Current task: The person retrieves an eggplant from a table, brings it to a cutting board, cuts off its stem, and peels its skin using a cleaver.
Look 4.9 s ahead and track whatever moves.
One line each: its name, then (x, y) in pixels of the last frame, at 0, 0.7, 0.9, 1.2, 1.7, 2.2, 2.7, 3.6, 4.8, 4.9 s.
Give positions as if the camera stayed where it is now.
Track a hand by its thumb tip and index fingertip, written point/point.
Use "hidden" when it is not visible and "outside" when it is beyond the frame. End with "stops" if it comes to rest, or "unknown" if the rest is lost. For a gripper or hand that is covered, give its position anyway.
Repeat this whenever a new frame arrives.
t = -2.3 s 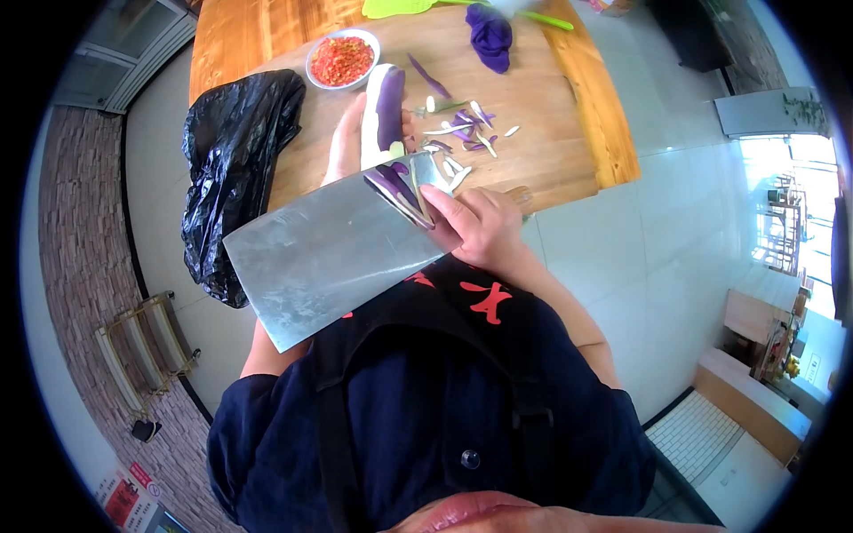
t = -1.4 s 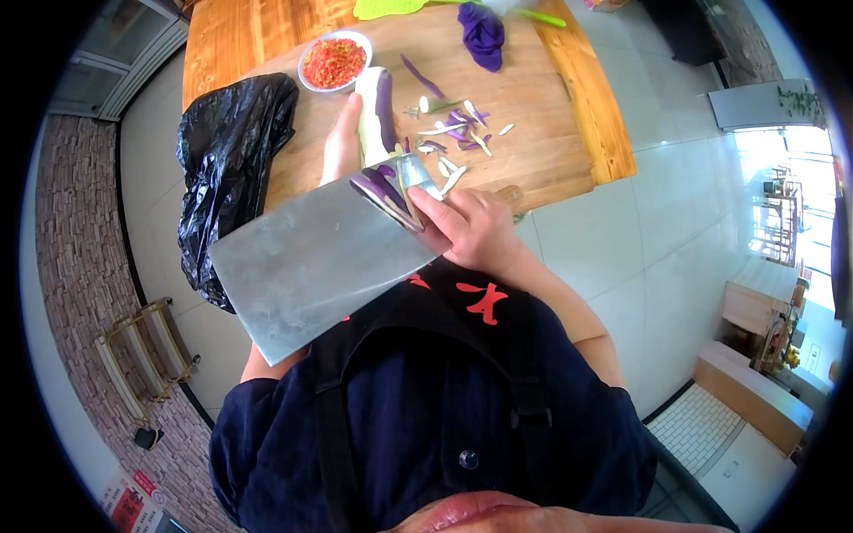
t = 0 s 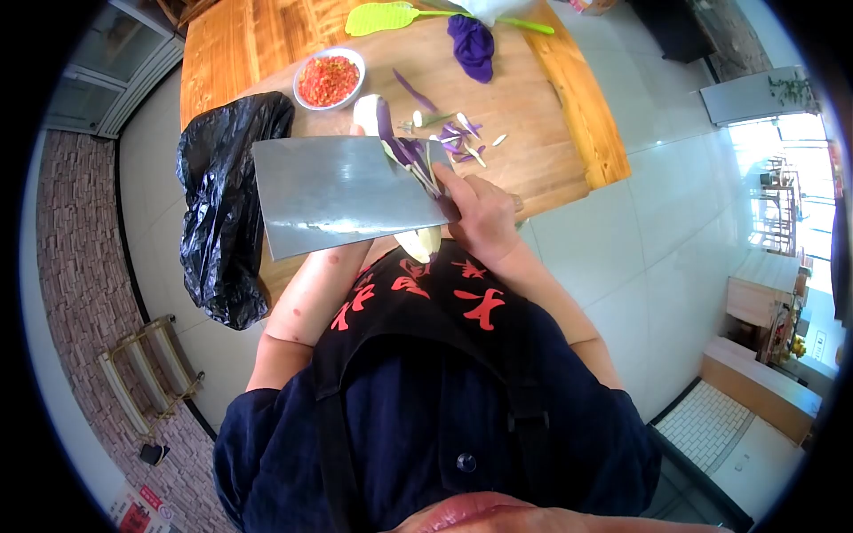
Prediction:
long purple eggplant: (382, 131) (372, 127) (375, 150) (370, 192) (370, 211) (336, 165) (339, 140) (348, 135) (357, 133) (362, 134)
steel cleaver with wooden handle: (353, 193) (370, 175) (344, 263) (388, 140) (461, 103) (466, 83) (337, 285) (333, 288) (339, 296) (340, 280)
left hand: (355, 133)/(379, 136) (349, 131)/(382, 132) (352, 116)/(391, 128) (360, 144)/(385, 136) (341, 167)/(391, 168) (285, 142)/(324, 125) (296, 113)/(332, 103) (307, 109)/(346, 100) (322, 105)/(368, 107) (327, 107)/(373, 109)
right hand: (446, 199)/(440, 165) (460, 208)/(451, 179) (447, 235)/(429, 203) (465, 191)/(461, 164) (440, 164)/(445, 165) (444, 170)/(437, 178) (436, 217)/(424, 199) (426, 217)/(411, 202) (440, 230)/(418, 218) (439, 221)/(420, 202)

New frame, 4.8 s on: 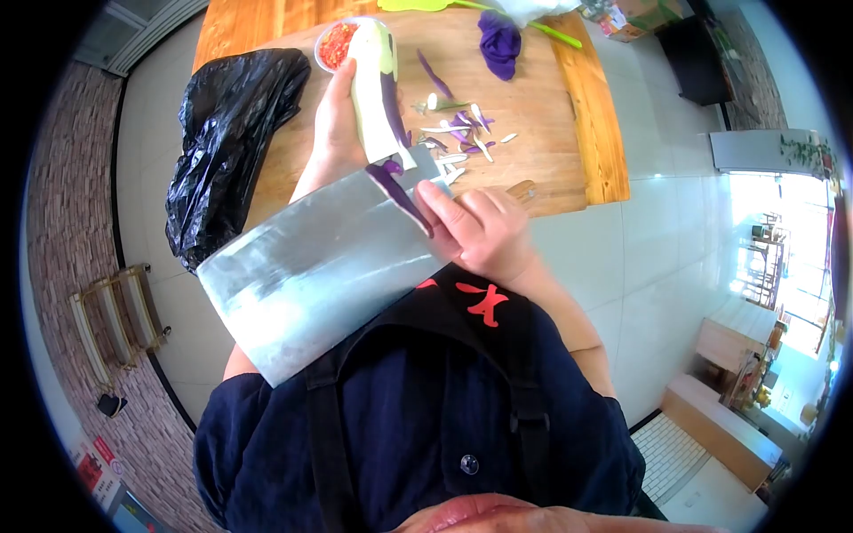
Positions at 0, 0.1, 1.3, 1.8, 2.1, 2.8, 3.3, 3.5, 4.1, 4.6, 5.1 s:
long purple eggplant: (377, 97) (382, 99) (384, 127) (374, 105) (372, 106) (366, 102) (374, 102) (373, 103) (389, 102) (358, 87) (363, 103)
steel cleaver with wooden handle: (329, 259) (333, 242) (448, 94) (336, 256) (332, 257) (331, 256) (338, 232) (339, 230) (347, 187) (373, 161) (330, 261)
left hand: (349, 62)/(395, 74) (354, 65)/(399, 77) (356, 86)/(396, 85) (340, 65)/(386, 71) (338, 67)/(383, 72) (335, 59)/(378, 72) (348, 66)/(394, 83) (346, 70)/(393, 87) (362, 87)/(406, 97) (332, 80)/(374, 80) (330, 69)/(381, 74)
right hand: (445, 209)/(428, 191) (445, 200)/(433, 175) (480, 178)/(479, 150) (444, 214)/(435, 193) (441, 213)/(432, 193) (442, 210)/(430, 190) (448, 206)/(436, 176) (448, 198)/(439, 171) (456, 182)/(451, 152) (474, 196)/(465, 166) (443, 215)/(431, 195)

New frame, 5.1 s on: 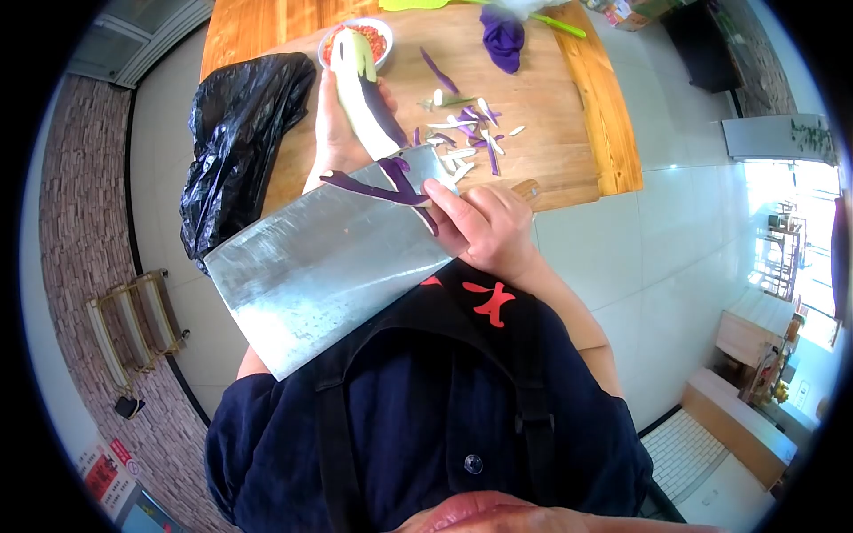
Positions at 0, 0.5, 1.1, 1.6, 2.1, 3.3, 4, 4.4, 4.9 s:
long purple eggplant: (364, 101) (364, 99) (364, 96) (376, 100) (375, 88) (356, 96) (356, 97) (360, 95) (363, 91)
steel cleaver with wooden handle: (333, 256) (339, 259) (335, 251) (341, 212) (361, 159) (330, 244) (339, 236) (339, 235) (335, 244)
left hand: (329, 70)/(379, 72) (329, 71)/(379, 74) (330, 64)/(379, 76) (346, 73)/(390, 84) (345, 91)/(378, 89) (316, 65)/(361, 68) (319, 65)/(367, 73) (326, 67)/(372, 74) (328, 64)/(376, 71)
right hand: (446, 207)/(431, 187) (449, 210)/(434, 187) (444, 203)/(426, 179) (445, 180)/(433, 157) (457, 168)/(454, 139) (440, 188)/(429, 176) (447, 189)/(434, 174) (448, 185)/(437, 172) (446, 193)/(432, 176)

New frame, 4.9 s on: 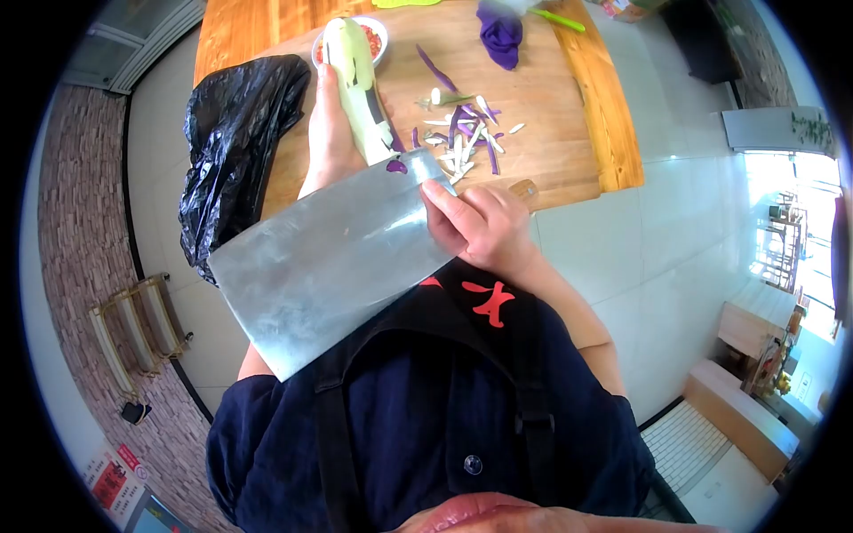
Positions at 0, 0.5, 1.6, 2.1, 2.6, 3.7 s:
long purple eggplant: (359, 96) (373, 99) (375, 89) (351, 99) (359, 101) (352, 97)
steel cleaver with wooden handle: (336, 257) (342, 209) (366, 157) (363, 180) (333, 261) (325, 269)
left hand: (321, 70)/(371, 75) (337, 79)/(392, 93) (341, 92)/(381, 93) (319, 91)/(364, 90) (319, 75)/(371, 77) (303, 73)/(357, 73)
right hand: (447, 201)/(432, 186) (452, 181)/(440, 166) (465, 170)/(455, 147) (467, 191)/(461, 165) (443, 202)/(428, 189) (438, 207)/(419, 195)

